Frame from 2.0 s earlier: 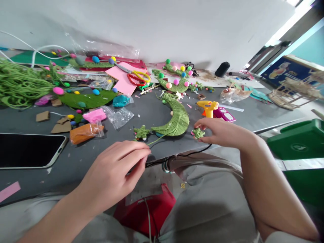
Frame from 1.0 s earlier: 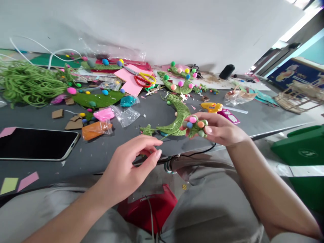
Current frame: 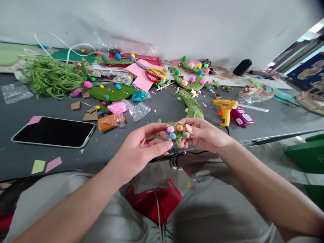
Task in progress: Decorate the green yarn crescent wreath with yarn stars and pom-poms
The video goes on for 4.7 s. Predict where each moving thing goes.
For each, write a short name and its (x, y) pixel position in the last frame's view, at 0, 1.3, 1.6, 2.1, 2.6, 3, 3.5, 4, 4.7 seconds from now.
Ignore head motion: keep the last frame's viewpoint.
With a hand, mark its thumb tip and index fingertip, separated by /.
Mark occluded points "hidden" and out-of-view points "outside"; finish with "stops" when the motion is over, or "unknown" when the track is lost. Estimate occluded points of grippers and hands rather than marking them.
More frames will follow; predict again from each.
green yarn star with pom-poms: (178, 134) (164, 131) (162, 131) (163, 129) (163, 129) (159, 127) (154, 124) (159, 127) (156, 125)
yellow hot glue gun: (225, 108) (225, 108) (225, 108) (225, 108) (225, 108) (225, 108) (225, 108) (219, 113) (204, 125)
small light blue pom-pom: (173, 136) (162, 136) (162, 134) (162, 133) (171, 127) hidden hidden hidden hidden
left hand: (172, 144)/(170, 129) (161, 128)/(165, 128) (161, 128)/(164, 127) (160, 127)/(164, 126) (158, 125)/(162, 124) (160, 129)/(158, 125) (154, 126)/(151, 122) (159, 129)/(158, 123) (159, 136)/(154, 116)
right hand: (185, 127)/(177, 131) (165, 137)/(162, 136) (166, 136)/(162, 135) (168, 134)/(164, 134) (175, 131)/(172, 129) (190, 121)/(186, 124) (223, 128)/(222, 130) unknown

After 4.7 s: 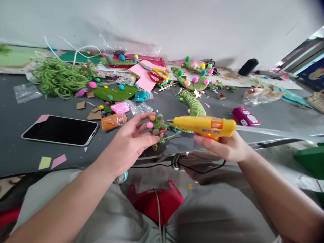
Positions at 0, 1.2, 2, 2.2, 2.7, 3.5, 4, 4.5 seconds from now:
yellow hot glue gun: (207, 126) (202, 134) (196, 140) (197, 141) (195, 145) (197, 143) (202, 130) (204, 129)
left hand: (160, 136)/(155, 116) (163, 135)/(153, 117) (164, 134)/(150, 118) stops
right hand: (195, 139)/(196, 137) (192, 149)/(195, 150) (189, 150)/(192, 153) (190, 149)/(193, 153) (187, 153)/(191, 153) (188, 152)/(194, 153) (191, 141)/(195, 147) (192, 141)/(197, 146)

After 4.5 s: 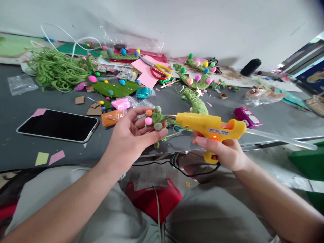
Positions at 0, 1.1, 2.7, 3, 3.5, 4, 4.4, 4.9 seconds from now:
green yarn star with pom-poms: (157, 119) (156, 117) (164, 122) (166, 125) (169, 128) stops
yellow hot glue gun: (211, 128) (208, 130) (236, 108) stops
left hand: (166, 132)/(151, 115) (165, 131)/(152, 112) (171, 136)/(163, 114) (174, 138)/(166, 115) (176, 143)/(168, 118) stops

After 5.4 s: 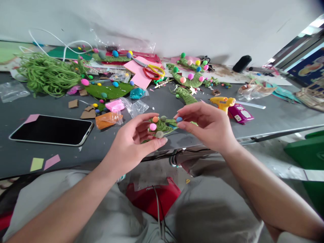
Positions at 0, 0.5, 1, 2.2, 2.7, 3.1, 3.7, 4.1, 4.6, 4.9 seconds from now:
green yarn star with pom-poms: (160, 126) (161, 126) (160, 126) (167, 135) (167, 135) (175, 129) (204, 135) (206, 135) (198, 137) (194, 138)
small light blue pom-pom: (179, 119) (169, 128) (168, 127) (176, 138) (176, 138) (184, 131) (208, 137) hidden hidden hidden
left hand: (168, 140)/(159, 118) (168, 141)/(159, 119) (168, 141)/(159, 120) (169, 151)/(166, 119) (169, 156)/(167, 121) (170, 153)/(165, 118) (159, 137)/(151, 111) (159, 139)/(154, 114) stops
right hand: (179, 125)/(179, 116) (171, 133)/(167, 128) (181, 130)/(171, 123) (177, 147)/(171, 119) (176, 149)/(172, 124) (184, 143)/(181, 120) (211, 141)/(203, 128) (209, 140)/(202, 131) (201, 140)/(197, 134) (197, 140)/(195, 135)

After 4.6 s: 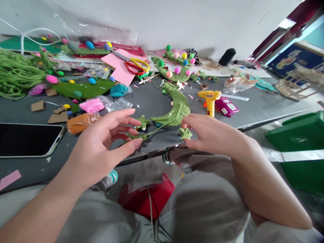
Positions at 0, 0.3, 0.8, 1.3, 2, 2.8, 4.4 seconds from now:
left hand: (140, 141)/(134, 114) (140, 141)/(134, 114) (142, 143)/(144, 131) (149, 162)/(136, 169) outside outside unknown
right hand: (188, 137)/(184, 131) (184, 138)/(183, 132) (188, 109)/(189, 113) (160, 91)/(165, 100) (169, 105)/(164, 101) (9, 91)/(11, 97) unknown

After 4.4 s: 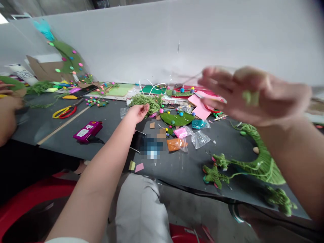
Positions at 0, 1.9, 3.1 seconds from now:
green yarn strand: (248, 98) (143, 111) (143, 110)
right hand: (237, 90)/(227, 116) (137, 110)/(144, 117) (145, 113)/(145, 113)

